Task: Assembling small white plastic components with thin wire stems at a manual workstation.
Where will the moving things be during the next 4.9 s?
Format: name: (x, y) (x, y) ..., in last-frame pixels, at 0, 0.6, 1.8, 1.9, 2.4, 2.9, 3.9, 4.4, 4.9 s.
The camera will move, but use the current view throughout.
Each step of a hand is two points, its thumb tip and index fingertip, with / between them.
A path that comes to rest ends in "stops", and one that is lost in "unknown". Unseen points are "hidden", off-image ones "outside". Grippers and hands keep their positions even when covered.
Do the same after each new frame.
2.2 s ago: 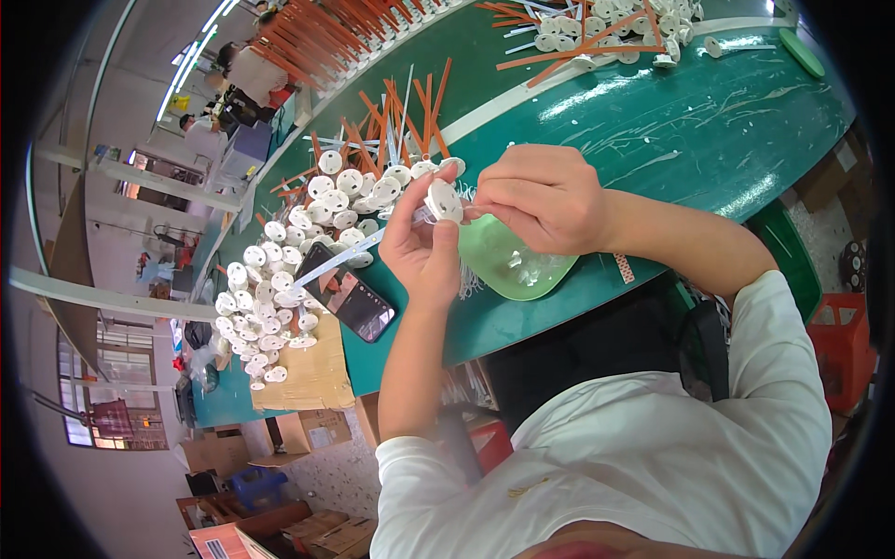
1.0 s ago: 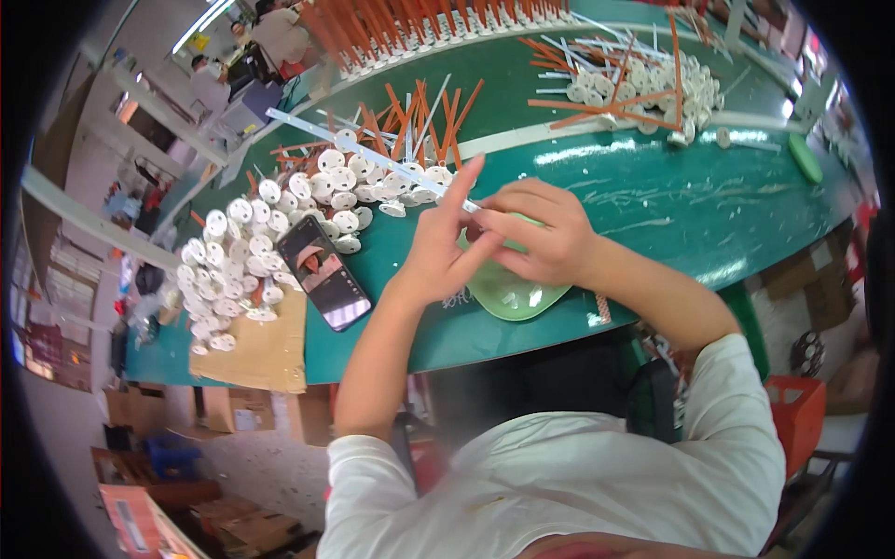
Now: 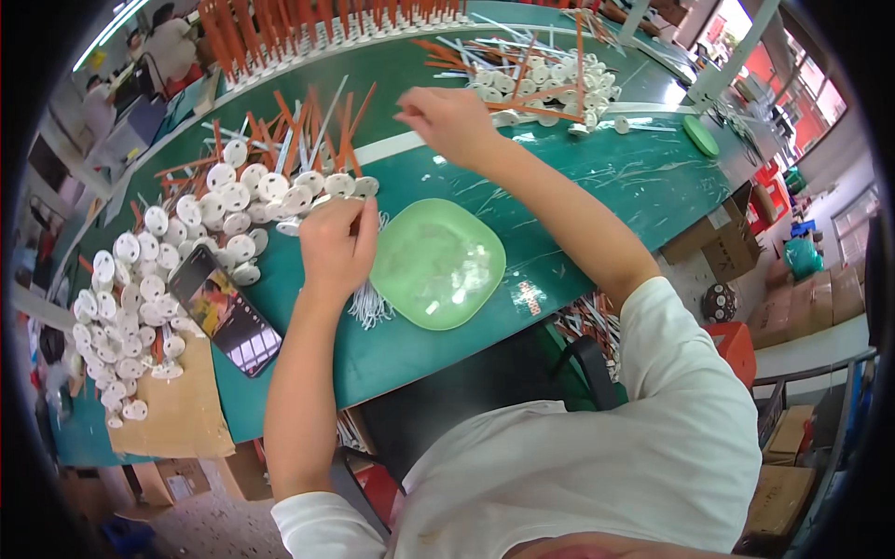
white round base with LED strip: hidden hidden (408, 223) (406, 223) (411, 222) (415, 208) (412, 220) (396, 205) (389, 202)
left hand: (368, 205)/(359, 218) (370, 205)/(363, 214) (411, 232)/(404, 200) (410, 232)/(407, 200) (413, 233)/(409, 201) (420, 216)/(420, 186) (419, 227)/(424, 200) (414, 222)/(409, 187) (413, 220)/(400, 184)
right hand: (396, 118)/(404, 112) (562, 107)/(558, 99) (417, 226)/(417, 208) (422, 222)/(417, 207) (423, 221)/(421, 209) (436, 192)/(431, 184) (441, 250)/(441, 245) (431, 224)/(430, 218) (430, 222)/(424, 209)

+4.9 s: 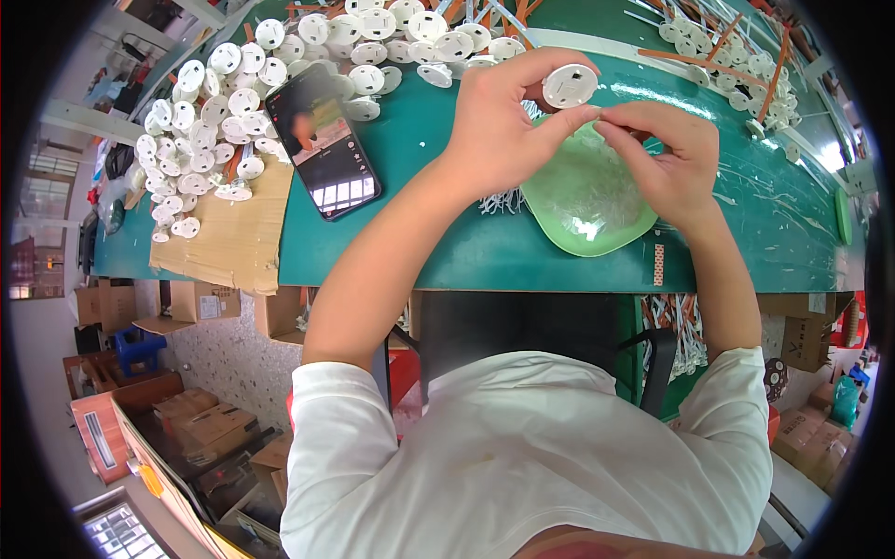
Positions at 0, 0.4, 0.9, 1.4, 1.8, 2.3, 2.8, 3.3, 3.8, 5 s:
white round base with LED strip: (569, 87) (571, 91) (584, 115) (608, 94) (612, 102) (604, 109) (613, 119) (617, 100) (600, 73) hidden
left hand: (588, 117)/(589, 74) (588, 120)/(588, 77) (591, 146)/(597, 104) (598, 133)/(619, 77) (591, 124)/(615, 70) (597, 148)/(612, 75) (601, 153)/(613, 91) (592, 131)/(618, 84) (581, 97)/(571, 62) (577, 123)/(558, 120)
right hand: (604, 130)/(603, 112) (609, 131)/(605, 123) (656, 97)/(646, 94) (663, 110)/(665, 95) (634, 134)/(645, 132) (634, 136)/(644, 129) (632, 137)/(638, 129) (620, 127)/(628, 113) (598, 83)/(606, 37) (761, 99)/(768, 93)

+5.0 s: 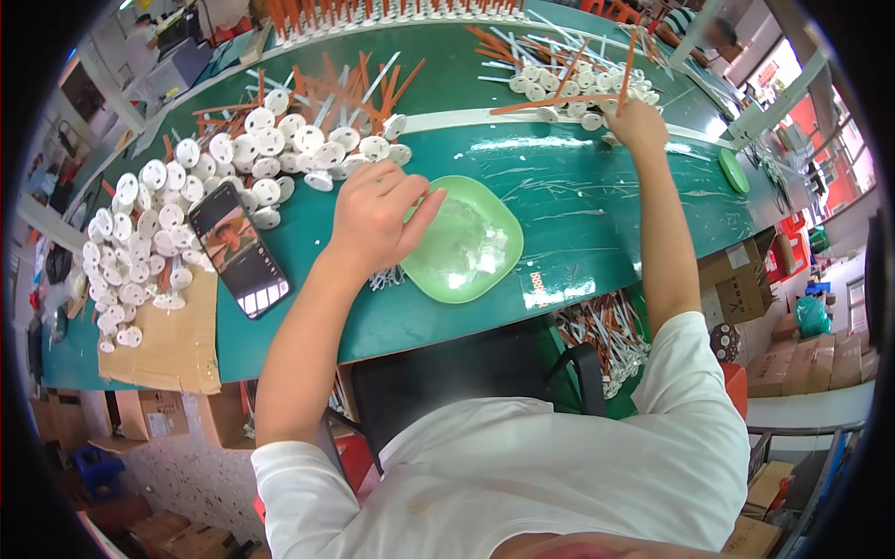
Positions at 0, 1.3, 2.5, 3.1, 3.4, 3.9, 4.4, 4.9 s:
white round base with LED strip: (614, 134) (448, 181) (441, 178) (457, 164) (415, 137) (431, 155) (430, 168) (420, 172)
small clear plastic tab: hidden hidden hidden hidden hidden hidden (444, 240) (453, 205)
left hand: (440, 192)/(423, 193) (443, 188)/(446, 167) (442, 188)/(440, 168) (455, 176)/(458, 147) (398, 138)/(416, 121) (424, 154)/(437, 145) (457, 187)/(439, 157) (442, 193)/(433, 161)
right hand: (622, 111)/(629, 102) (453, 179)/(455, 165) (463, 178)/(450, 163) (474, 165)/(466, 151) (440, 218)/(432, 194) (457, 275)/(444, 265) (457, 237)/(450, 233) (455, 202)/(459, 202)

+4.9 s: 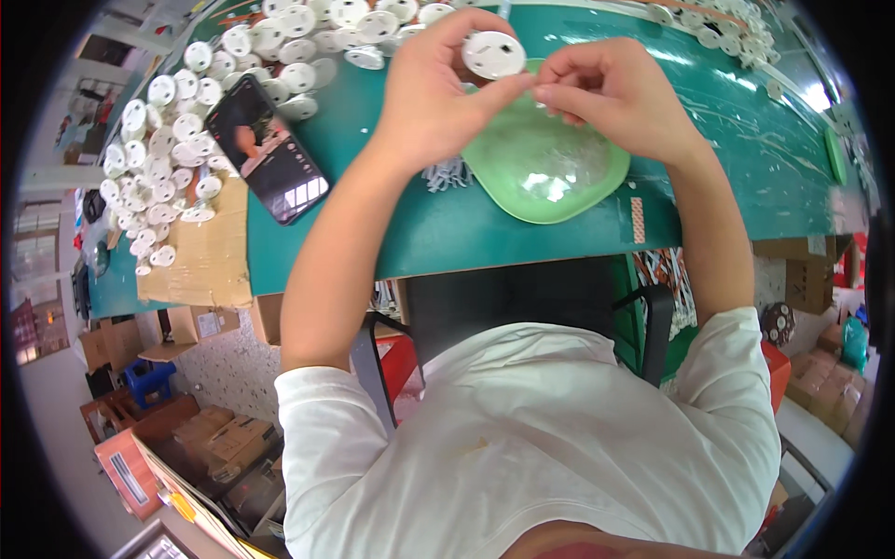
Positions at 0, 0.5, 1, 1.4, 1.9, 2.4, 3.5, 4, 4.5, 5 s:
white round base with LED strip: (494, 55) (498, 58) (483, 53) (478, 33) (477, 35) (496, 47) (514, 48) (509, 48) (512, 65) (516, 63)
small clear plastic tab: (538, 98) (543, 90) (529, 80) (536, 56) (532, 51) (548, 60) (544, 62) (530, 61) hidden hidden
left hand: (525, 82)/(513, 40) (530, 89)/(515, 37) (514, 79)/(497, 38) (521, 68)/(493, 17) (519, 60)/(493, 15) (524, 65)/(505, 30) (515, 84)/(514, 3) (525, 90)/(509, 9) (522, 98)/(515, 25) (521, 95)/(515, 24)
right hand: (541, 94)/(547, 96) (545, 86)/(547, 92) (539, 83)/(530, 65) (551, 55)/(538, 40) (551, 58)/(537, 45) (562, 54)/(560, 41) (564, 68)/(574, 59) (555, 70)/(547, 60) (536, 73)/(525, 67) (537, 74)/(527, 63)

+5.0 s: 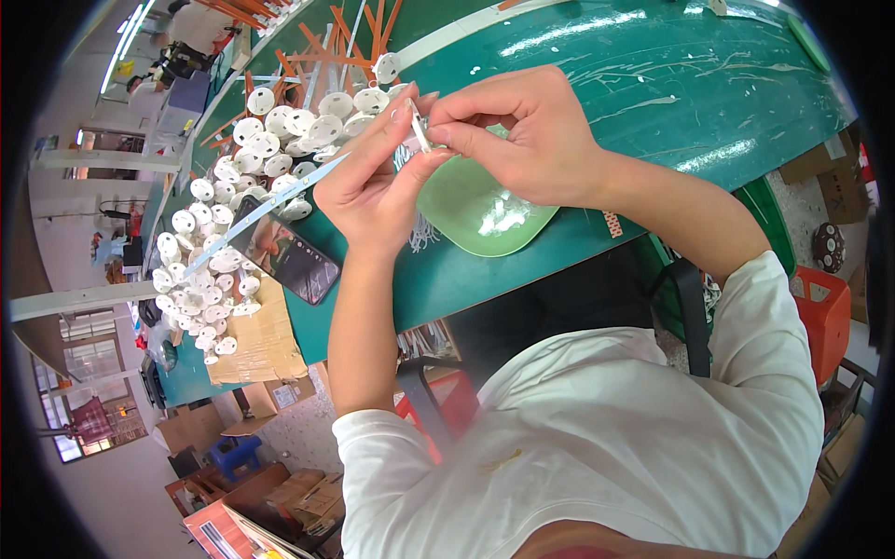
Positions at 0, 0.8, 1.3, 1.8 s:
left hand: (440, 153)/(402, 100) (316, 92)/(309, 66) (545, 138)/(527, 142) (441, 107)/(443, 109)
right hand: (438, 133)/(428, 126) (446, 75)/(439, 82) (463, 19)/(416, 66) outside

